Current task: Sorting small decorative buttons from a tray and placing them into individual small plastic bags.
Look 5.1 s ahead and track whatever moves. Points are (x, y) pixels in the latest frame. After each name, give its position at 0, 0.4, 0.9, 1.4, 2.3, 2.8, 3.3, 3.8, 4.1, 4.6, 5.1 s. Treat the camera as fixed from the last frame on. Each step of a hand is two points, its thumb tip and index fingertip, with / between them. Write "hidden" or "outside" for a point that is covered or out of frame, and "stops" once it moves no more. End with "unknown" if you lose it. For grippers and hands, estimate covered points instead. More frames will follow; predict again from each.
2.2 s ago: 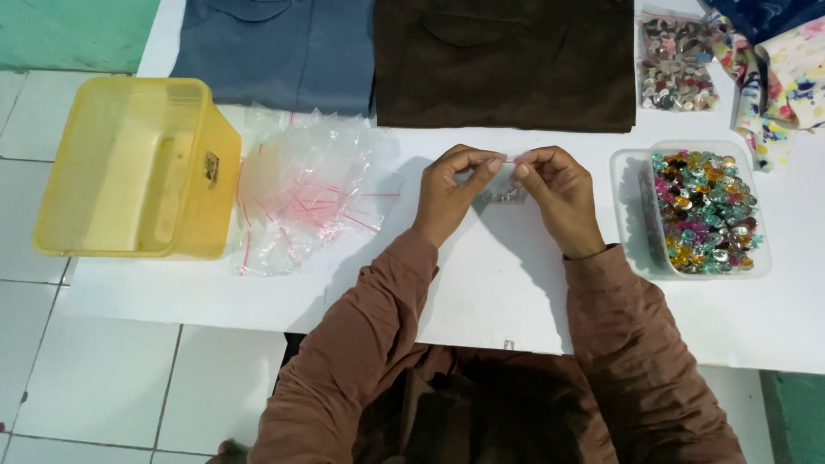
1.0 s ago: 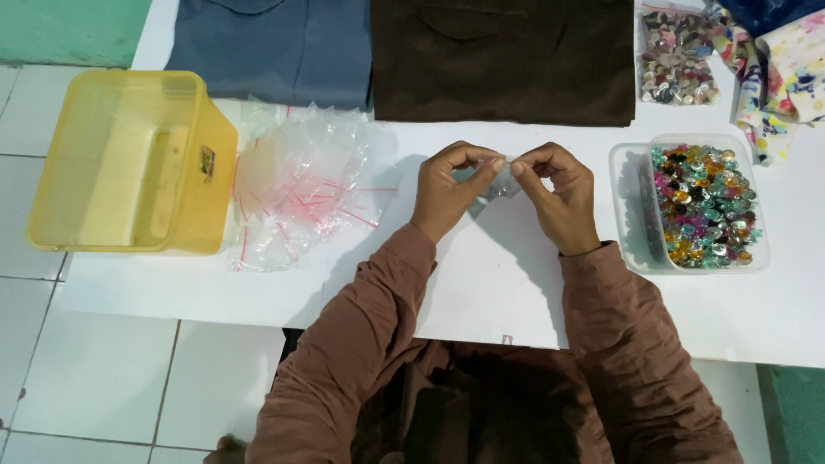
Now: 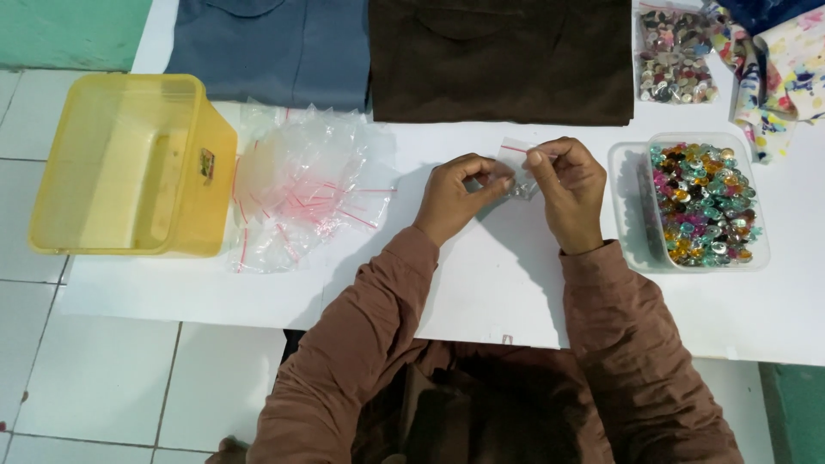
small clear zip bag with buttons: (518, 171) (533, 166) (528, 147) (507, 183) (500, 182) (519, 160) (522, 152) (517, 156) (514, 164) (503, 174) (493, 174)
left hand: (511, 184)/(509, 176) (512, 183)/(513, 175) (527, 200)/(516, 147) (486, 160)/(504, 150) (497, 157)/(499, 156) (507, 183)/(502, 160) (501, 168)/(496, 146) (508, 179)/(497, 139) (514, 182)/(508, 151) (495, 154)/(499, 154) (491, 151)/(497, 149)
right hand: (531, 151)/(532, 154) (554, 141)/(556, 146) (538, 148)/(535, 146) (532, 148)/(537, 136) (517, 158)/(517, 162) (549, 139)/(543, 146) (552, 136)/(545, 141) (550, 139)/(540, 143) (541, 141)/(533, 145) (515, 156)/(513, 159) (496, 175)/(505, 163)

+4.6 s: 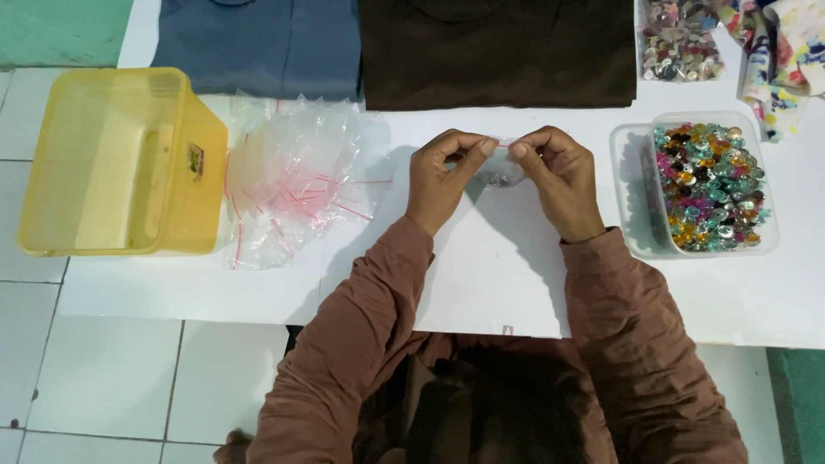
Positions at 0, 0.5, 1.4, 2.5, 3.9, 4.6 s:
small clear zip bag with buttons: (500, 164) (490, 163) (518, 124) (495, 156) (122, 215) (122, 215)
left hand: (490, 143)/(495, 142) (486, 140)/(493, 137) (489, 148)/(487, 130) (486, 147)/(484, 140) (167, 208)/(147, 188) (622, 242)/(643, 205)
right hand: (512, 144)/(510, 148) (493, 164)/(502, 151) (495, 161)/(503, 143) (501, 159)/(503, 156) (226, 272)/(207, 223) (703, 210)/(714, 189)

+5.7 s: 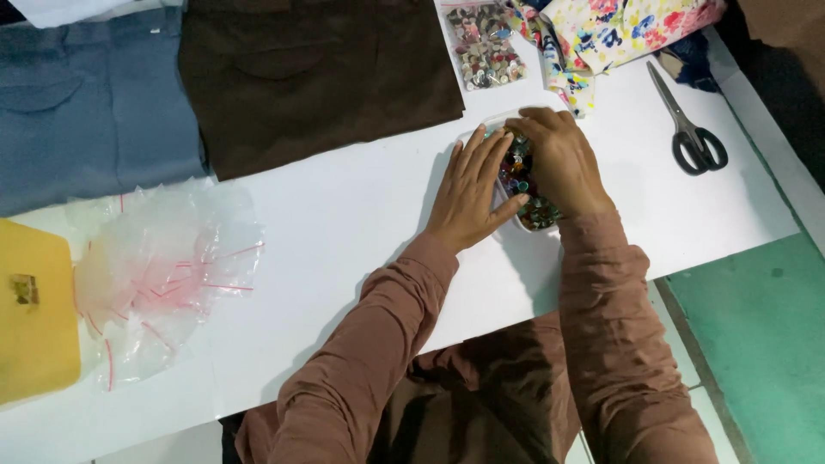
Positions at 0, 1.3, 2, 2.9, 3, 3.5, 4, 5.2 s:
left hand: (527, 196)/(511, 136) (506, 174)/(510, 153) (518, 164)/(524, 145) (376, 199)/(380, 166) (380, 202)/(378, 164) (375, 204)/(370, 163) (375, 207)/(372, 162) (392, 188)/(382, 154)
right hand: (530, 139)/(509, 123) (531, 154)/(525, 147) (536, 177)/(526, 166) (381, 193)/(371, 183) (385, 195)/(372, 180) (384, 193)/(372, 189) (384, 201)/(370, 185) (452, 198)/(444, 185)

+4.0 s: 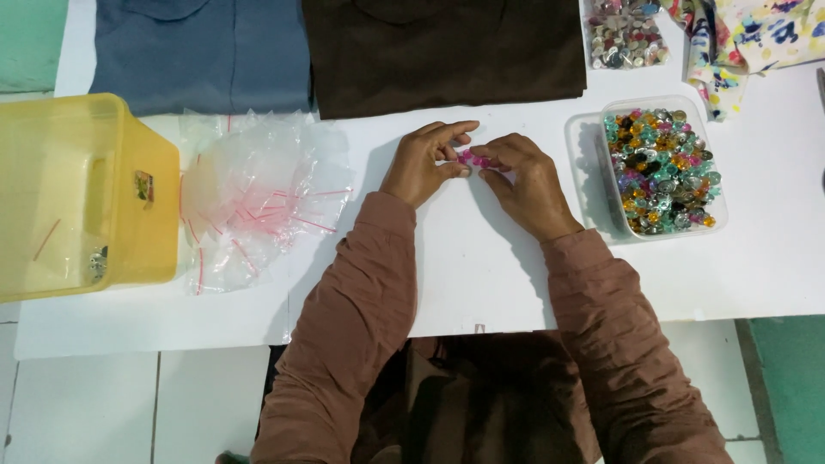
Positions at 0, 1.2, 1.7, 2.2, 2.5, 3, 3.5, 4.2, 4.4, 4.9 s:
pink button: hidden hidden hidden hidden hidden (548, 148) (463, 161) (465, 172) stops
left hand: (468, 175)/(478, 126) (500, 157)/(500, 118) (628, 178)/(644, 160) (629, 176)/(642, 165) (634, 170)/(656, 156) (553, 155)/(568, 138) (461, 169)/(476, 154) (453, 173)/(475, 147) stops
right hand: (483, 170)/(474, 150) (564, 180)/(562, 164) (665, 199)/(652, 177) (650, 192)/(650, 177) (651, 187)/(648, 176) (637, 172)/(635, 159) (486, 175)/(482, 164) (484, 182)/(481, 174) (483, 182)/(480, 176) (485, 172)/(478, 168)

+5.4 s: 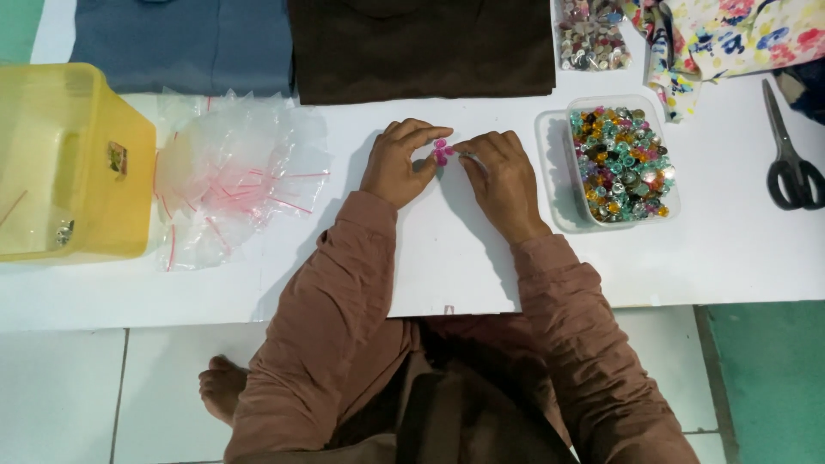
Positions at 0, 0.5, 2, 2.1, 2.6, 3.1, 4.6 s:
pink button: hidden hidden hidden hidden hidden (527, 144) (452, 158)
left hand: (431, 159)/(451, 134) (442, 163)/(461, 133) (574, 178)/(594, 141) (590, 187)/(604, 148) (585, 189)/(598, 158) (468, 161)/(468, 107) (443, 167)/(447, 138)
right hand: (464, 156)/(456, 150) (470, 159)/(462, 150) (633, 157)/(632, 136) (633, 168)/(633, 156) (615, 182)/(610, 168) (531, 146)/(527, 134) (449, 157)/(446, 143)

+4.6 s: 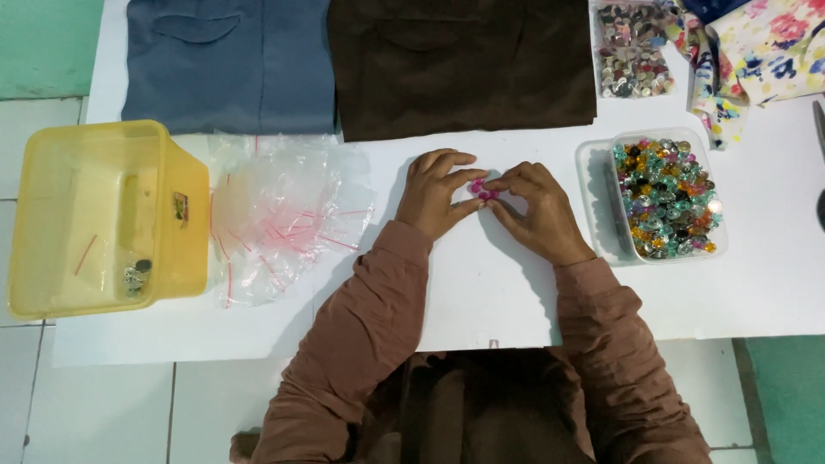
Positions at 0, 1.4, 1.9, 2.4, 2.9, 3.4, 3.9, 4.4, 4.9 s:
left hand: (480, 203)/(485, 176) (483, 202)/(488, 174) (483, 203)/(489, 173) (536, 188)/(541, 155) (620, 176)/(620, 175) (632, 169)/(649, 155) (601, 175)/(612, 194) (619, 194)/(632, 186) (637, 194)/(655, 182)
right hand: (490, 200)/(488, 187) (498, 196)/(498, 181) (497, 195)/(499, 181) (705, 147)/(705, 132) (676, 163)/(664, 154) (690, 158)/(686, 147) (709, 218)/(706, 209) (700, 212)/(697, 200) (706, 214)/(706, 190)

